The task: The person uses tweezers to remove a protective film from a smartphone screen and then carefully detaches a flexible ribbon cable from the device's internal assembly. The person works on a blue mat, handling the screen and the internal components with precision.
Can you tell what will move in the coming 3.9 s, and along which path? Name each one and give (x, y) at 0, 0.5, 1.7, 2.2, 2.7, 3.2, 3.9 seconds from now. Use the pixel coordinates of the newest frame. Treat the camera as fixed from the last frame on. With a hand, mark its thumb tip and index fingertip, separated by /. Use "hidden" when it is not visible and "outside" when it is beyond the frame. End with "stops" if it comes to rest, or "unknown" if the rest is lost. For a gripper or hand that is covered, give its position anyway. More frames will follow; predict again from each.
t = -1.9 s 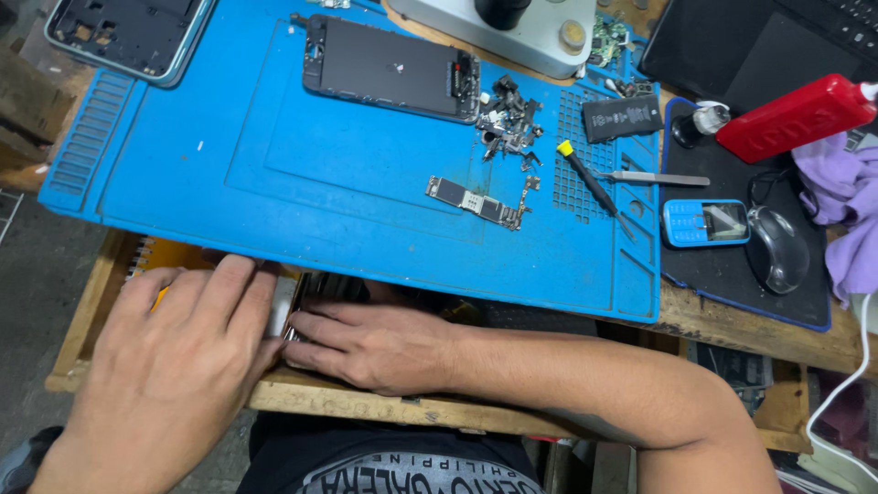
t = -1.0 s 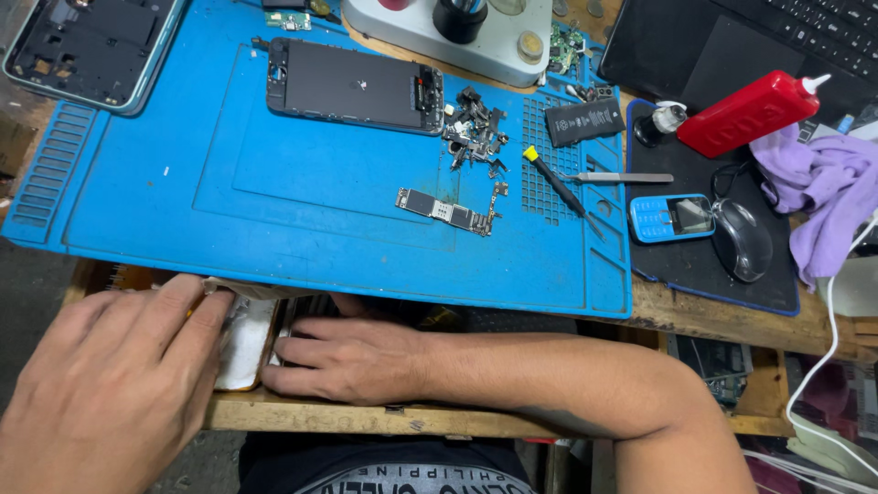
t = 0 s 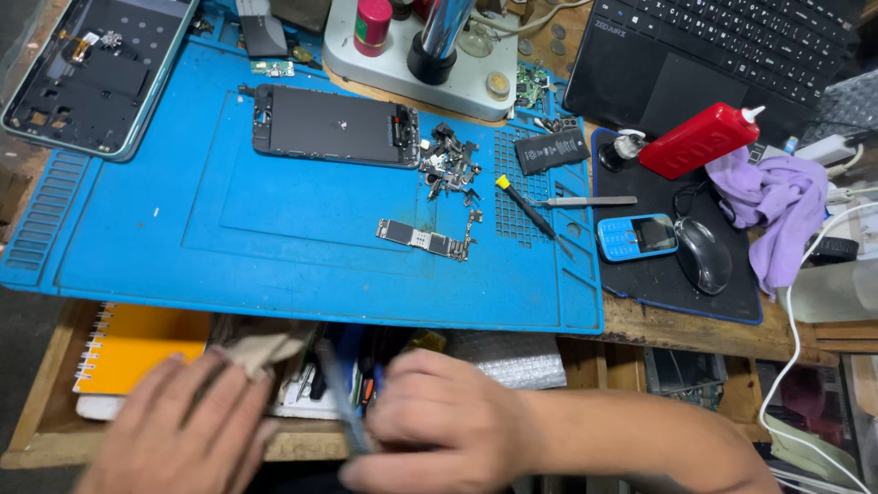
phone logic board: (424, 240) (424, 240) (412, 223) (409, 223) (408, 219) (410, 218) (416, 221)
slim metal utility knife: (343, 401) (607, 183) (527, 152) (510, 193) (501, 179) (479, 196) (495, 219)
beige paper sheet: (263, 351) (293, 363) stops
left hand: (266, 426)/(251, 378) (307, 422)/(296, 368) (391, 236)/(407, 206) (392, 233)/(408, 202) (385, 232)/(409, 195) (391, 227)/(393, 204) (380, 225)/(389, 212)
right hand: (393, 471)/(361, 460) (618, 221)/(602, 188) (539, 180)/(528, 154) (514, 206)/(500, 177) (515, 195)/(499, 164) (485, 206)/(475, 183) (460, 211)/(469, 199)

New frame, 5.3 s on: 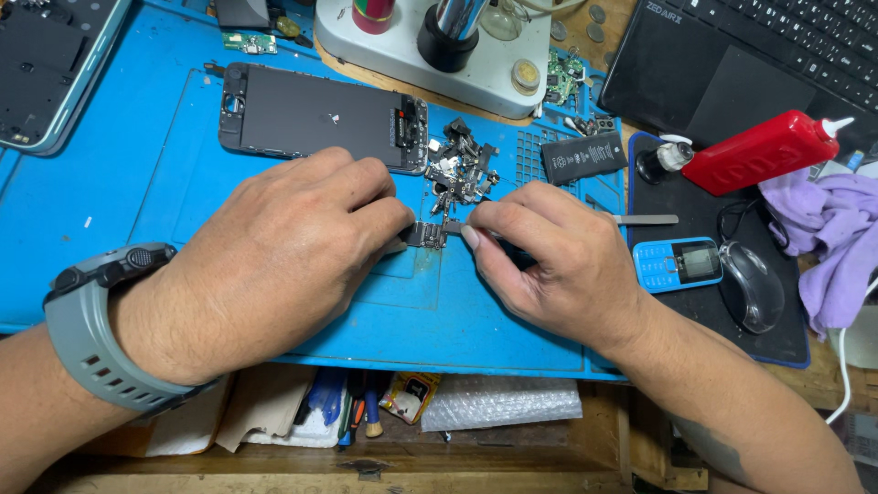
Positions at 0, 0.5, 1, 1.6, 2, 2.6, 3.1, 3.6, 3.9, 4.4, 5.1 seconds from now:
phone logic board: (420, 236) (420, 236) (416, 236) (417, 236) (417, 236) (416, 238) (425, 236) (428, 284) (423, 243) (430, 240) (435, 246)
slim metal utility knife: (513, 251) (513, 251) (503, 243) (501, 243) (503, 242) (510, 233) (561, 196) (500, 281) (517, 262) (522, 274) (510, 290)
left hand: (381, 248)/(393, 228) (381, 248)/(393, 229) (377, 250)/(389, 230) (373, 249)/(389, 230) (374, 250)/(390, 230) (372, 248)/(389, 231) (388, 262)/(405, 230) (413, 270)/(421, 271) (410, 272)/(420, 222) (415, 270)/(430, 220) (430, 266)/(449, 237)
right hand: (467, 234)/(476, 223) (470, 237)/(476, 222) (463, 265)/(465, 244) (464, 267)/(458, 244) (463, 264)/(457, 241) (460, 250)/(464, 232) (538, 196)/(560, 173) (447, 314)/(471, 237) (452, 299)/(497, 226) (448, 310)/(505, 239) (441, 339)/(497, 263)

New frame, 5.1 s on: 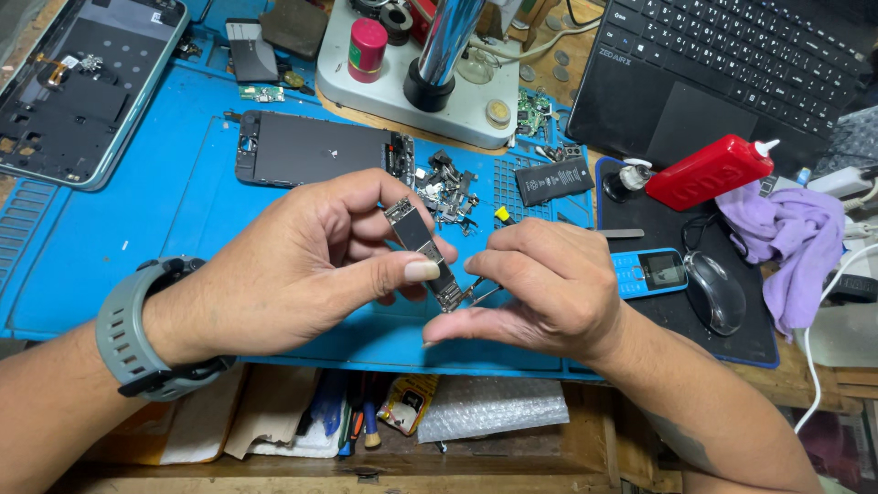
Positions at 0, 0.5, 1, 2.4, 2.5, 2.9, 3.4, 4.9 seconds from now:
phone logic board: (424, 252) (427, 277) (446, 283) (430, 284) (430, 283) (426, 283) (428, 282) (422, 271)
slim metal utility knife: (491, 291) (512, 288) (504, 293) (501, 275) (495, 269) (463, 273) (464, 272) (485, 275)
left hand: (420, 269)/(436, 245) (419, 315)/(422, 271) (431, 313)/(415, 291) (392, 310)/(394, 263) (388, 311)/(394, 257) (392, 301)/(408, 243) (396, 305)/(401, 262) (395, 296)/(407, 268)
right hand: (433, 338)/(478, 267) (468, 332)/(495, 249) (469, 322)/(472, 258) (492, 303)/(491, 266) (496, 278)/(487, 259) (457, 274)/(462, 260) (454, 275)/(463, 259) (452, 267)/(455, 251)

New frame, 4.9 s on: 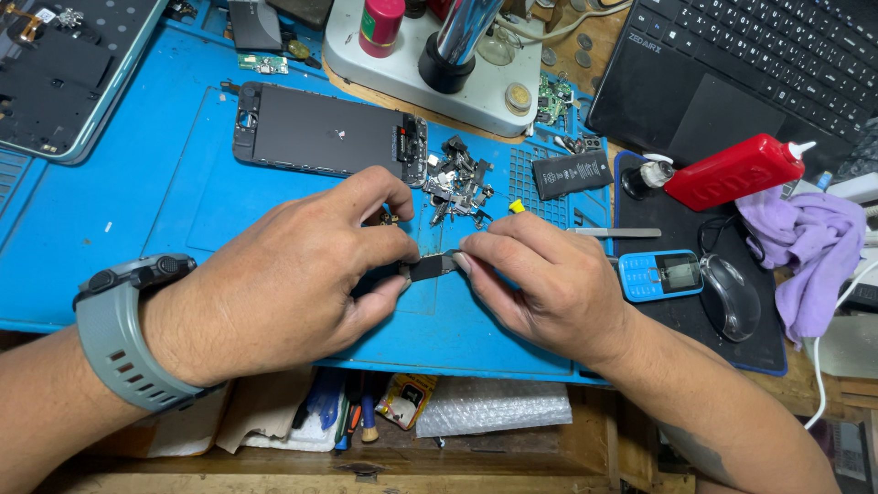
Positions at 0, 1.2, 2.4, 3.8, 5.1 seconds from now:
phone logic board: (432, 266) (434, 264) (432, 264) (447, 269) (455, 279)
slim metal utility knife: (497, 272) (494, 268) (497, 272) (549, 295) (549, 295)
silver tweezers: (610, 232) (610, 232) (610, 232) (614, 240) (679, 469)
right hand: (462, 262)/(468, 246) (461, 261)/(462, 242) (458, 262)/(460, 243) (591, 257)/(589, 236) outside/(682, 482)

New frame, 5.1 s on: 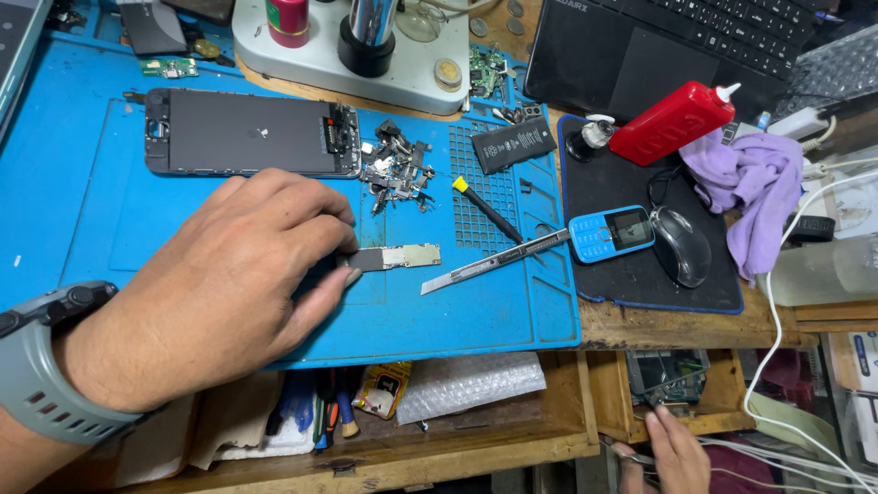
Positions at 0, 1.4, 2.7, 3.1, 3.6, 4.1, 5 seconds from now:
silver tweezers: (653, 409) (653, 403) (655, 368) (642, 362) (686, 398) (653, 393) (649, 371)
right hand: (625, 443)/(657, 420) (640, 409)/(638, 394) (643, 380)/(640, 357) (631, 369)/(627, 348) (690, 423)/(681, 379) (642, 400)/(647, 379) (637, 380)/(631, 365)

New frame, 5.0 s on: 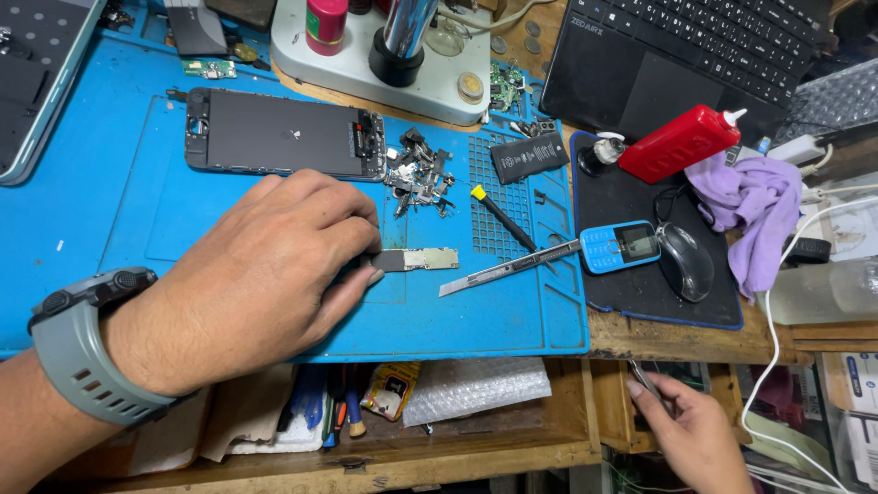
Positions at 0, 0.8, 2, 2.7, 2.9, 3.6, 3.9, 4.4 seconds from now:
silver tweezers: (649, 386) (716, 375) (658, 372) (640, 403) (634, 397) (633, 395) stops
right hand: (637, 395)/(631, 380) (684, 377)/(674, 373) (635, 369)/(657, 363) (630, 409)/(631, 396) (619, 408)/(619, 396) (618, 402)/(622, 385) (619, 404)/(623, 388) (614, 396)/(612, 386)

